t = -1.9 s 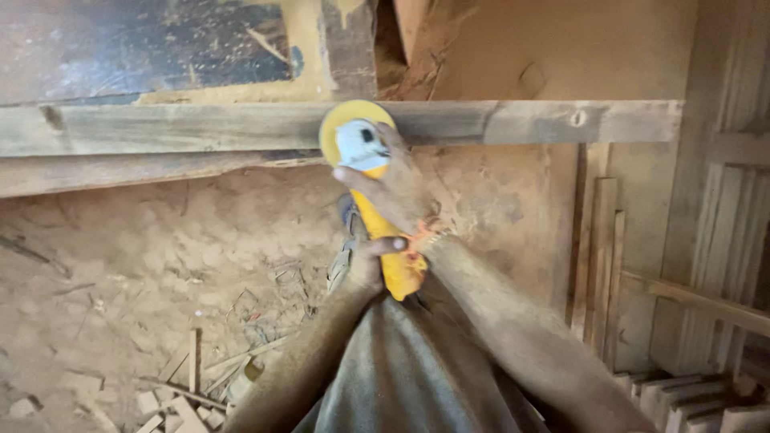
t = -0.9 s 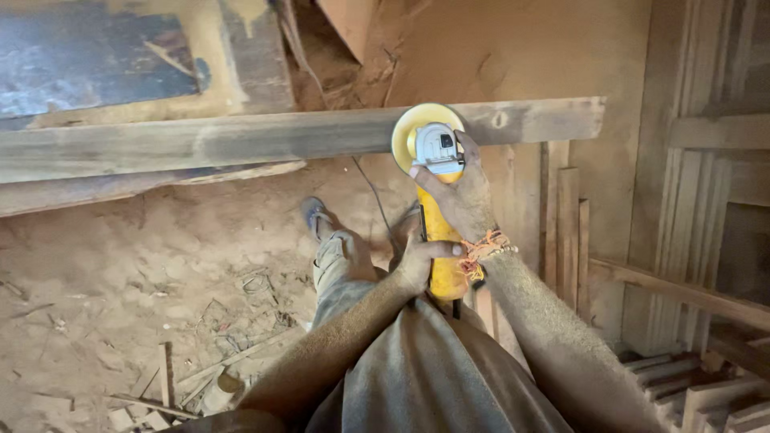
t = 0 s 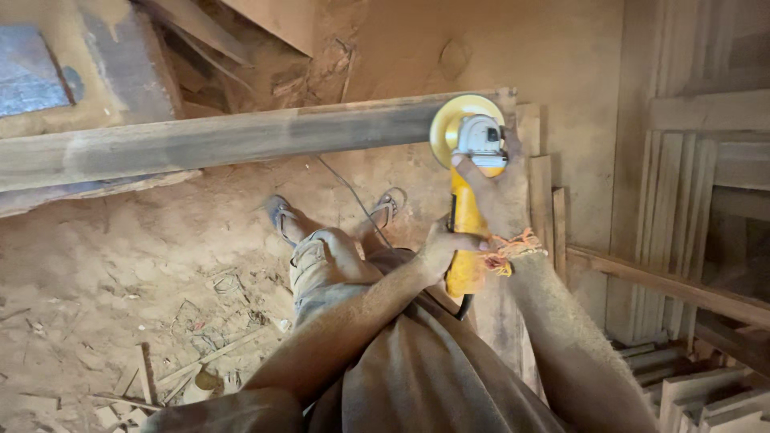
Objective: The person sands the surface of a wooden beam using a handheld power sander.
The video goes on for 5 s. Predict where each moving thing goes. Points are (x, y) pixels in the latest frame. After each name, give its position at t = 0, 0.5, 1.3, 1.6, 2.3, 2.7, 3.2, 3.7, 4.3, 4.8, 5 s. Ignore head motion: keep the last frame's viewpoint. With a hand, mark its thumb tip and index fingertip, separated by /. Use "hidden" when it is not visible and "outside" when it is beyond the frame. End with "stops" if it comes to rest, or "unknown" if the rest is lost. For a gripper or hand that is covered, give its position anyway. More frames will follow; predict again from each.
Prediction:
yellow handheld power sander: (469, 196) (493, 170) (334, 194) (422, 182) (472, 169) (454, 186) (422, 186) (481, 165) (496, 192) (488, 174) (495, 183)
left hand: (483, 245)/(482, 226) (505, 222)/(506, 201) (363, 235)/(378, 219) (440, 230)/(442, 212) (474, 216)/(475, 204) (456, 232)/(462, 206) (430, 233)/(436, 222) (485, 212)/(487, 199) (500, 243)/(502, 223) (500, 222)/(513, 212) (507, 230)/(509, 211)
right hand: (457, 160)/(495, 129) (493, 129)/(518, 103) (290, 169)/(331, 111) (404, 144)/(444, 109) (474, 121)/(513, 102) (452, 141)/(484, 121) (412, 148)/(456, 117) (487, 119)/(513, 101) (498, 156)/(536, 134) (474, 136)/(512, 96) (480, 147)/(522, 112)

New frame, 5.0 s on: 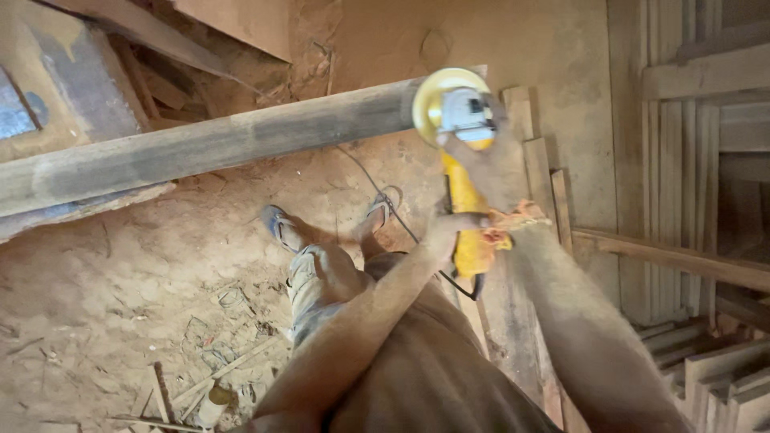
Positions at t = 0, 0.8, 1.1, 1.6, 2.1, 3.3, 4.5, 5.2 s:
yellow handheld power sander: (463, 174) (376, 188) (333, 184) (375, 179) (221, 224) outside outside (76, 293)
long wooden beam: (241, 137) (241, 137) (241, 137) (241, 137) (241, 137) (241, 137) (142, 174) (202, 176)
left hand: (481, 221)/(482, 202) (407, 233)/(408, 216) (364, 224)/(370, 205) (405, 222)/(408, 198) (274, 252)/(277, 235) outside/(5, 368) outside (130, 321)/(150, 300)
right hand: (443, 139)/(483, 100) (339, 160)/(364, 113) (289, 157)/(303, 101) (348, 143)/(362, 100) (165, 205)/(145, 160) (206, 182)/(209, 133) (72, 266)/(67, 206) outside

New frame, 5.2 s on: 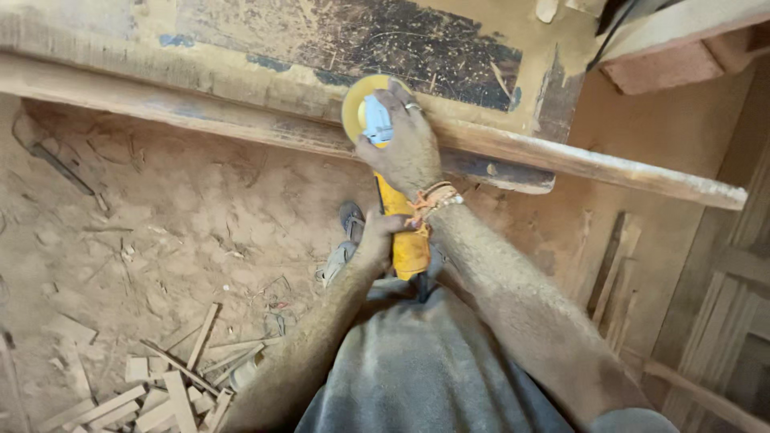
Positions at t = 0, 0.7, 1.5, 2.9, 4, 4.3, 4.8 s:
yellow handheld power sander: (393, 183) (500, 201) (559, 213) (670, 230) (644, 221) (607, 215) (497, 199)
left hand: (413, 224)/(421, 215) (511, 245)/(510, 236) (567, 254)/(562, 241) (677, 273)/(676, 257) (650, 266)/(651, 248) (615, 262)/(615, 244) (518, 243)/(521, 236)
right hand: (363, 138)/(379, 94) (492, 156)/(516, 122) (559, 165)/(583, 134) (679, 186)/(711, 160) (645, 175)/(675, 150) (605, 170)/(633, 143) (481, 171)/(516, 128)

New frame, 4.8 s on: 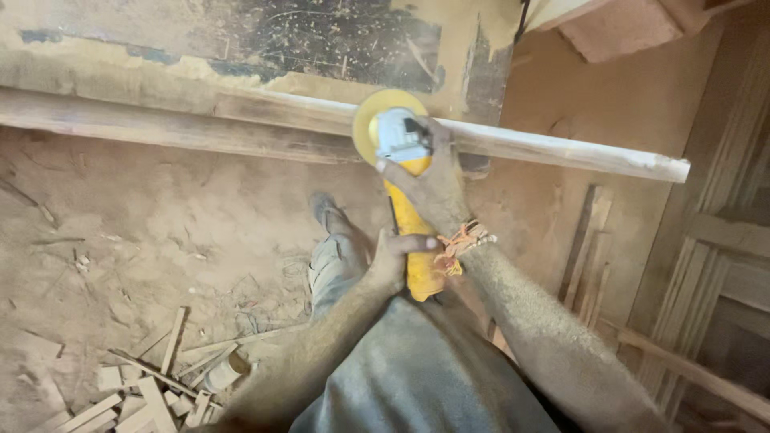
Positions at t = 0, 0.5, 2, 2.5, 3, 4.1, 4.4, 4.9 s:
yellow handheld power sander: (407, 196) (476, 214) (487, 198) (365, 181) (358, 181) (106, 181) (60, 189) (183, 202)
left hand: (430, 242)/(437, 233) (488, 264)/(497, 244) (505, 246)/(504, 233) (386, 224)/(392, 206) (376, 223)/(386, 207) (142, 220)/(161, 196) (104, 227)/(127, 205) (217, 242)/(236, 221)
right hand: (383, 167)/(422, 120) (458, 181)/(492, 142) (478, 166)/(508, 128) (340, 147)/(379, 104) (331, 138)/(357, 99) (44, 144)/(63, 84) outside/(38, 98) (121, 179)/(172, 115)

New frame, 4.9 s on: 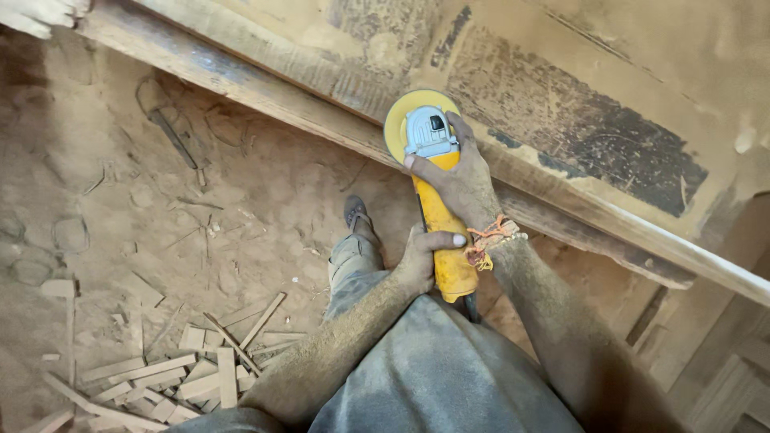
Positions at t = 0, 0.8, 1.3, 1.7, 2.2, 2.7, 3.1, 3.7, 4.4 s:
yellow handheld power sander: (437, 196) (523, 226) (565, 244) (608, 257) (636, 257) (569, 214) (512, 193) (397, 157) (464, 190)
left hand: (457, 240)/(466, 224) (531, 274)/(535, 254) (569, 287)/(571, 274) (612, 305)/(614, 290) (642, 307)/(633, 290) (573, 260)/(571, 251) (519, 241)/(522, 237) (416, 205)/(424, 191) (476, 238)/(483, 222)
right hand: (411, 164)/(453, 116) (512, 192)/(557, 160) (563, 209)/(600, 185) (613, 224)/(647, 204) (658, 220)/(690, 202) (570, 171)/(599, 142) (508, 147)/(532, 114) (375, 114)/(415, 76) (445, 151)/(490, 115)

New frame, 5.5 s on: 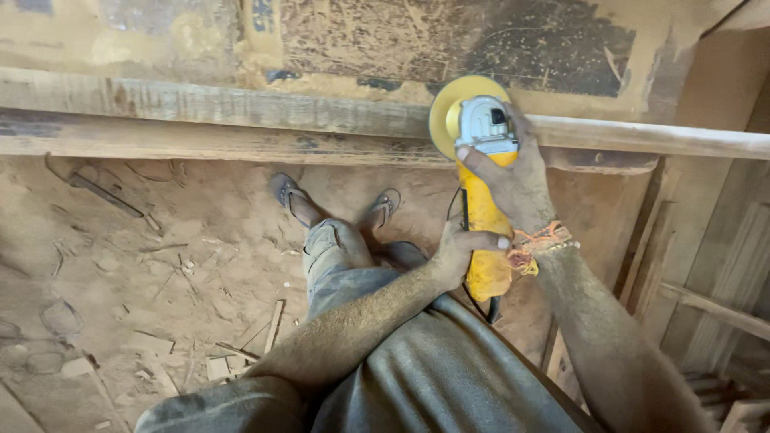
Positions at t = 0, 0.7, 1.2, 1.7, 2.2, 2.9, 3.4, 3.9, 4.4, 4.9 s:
yellow handheld power sander: (484, 189) (474, 182) (360, 180) (240, 192) (221, 204) (339, 209) (444, 203) (515, 186) (260, 149) outside
long wooden beam: (385, 118) (385, 118) (385, 118) (385, 118) (385, 118) (385, 118) (385, 118) (385, 118) (297, 125) (130, 133)
left hand: (500, 240)/(504, 224) (487, 239)/(491, 215) (388, 232)/(397, 217) (283, 240)/(297, 218) (261, 257)/(273, 230) (361, 265)/(372, 242) (456, 255)/(462, 232) (518, 238)/(520, 221) (286, 230)/(302, 200) (43, 293)/(50, 222)
right hand: (463, 152)/(505, 108) (463, 139)/(488, 96) (333, 142)/(341, 92) (191, 159)/(189, 102) (178, 170)/(179, 114) (312, 171)/(328, 122) (435, 158)/(456, 117) (514, 139)/(546, 102) (378, 174)/(392, 136) (263, 156)/(268, 116)

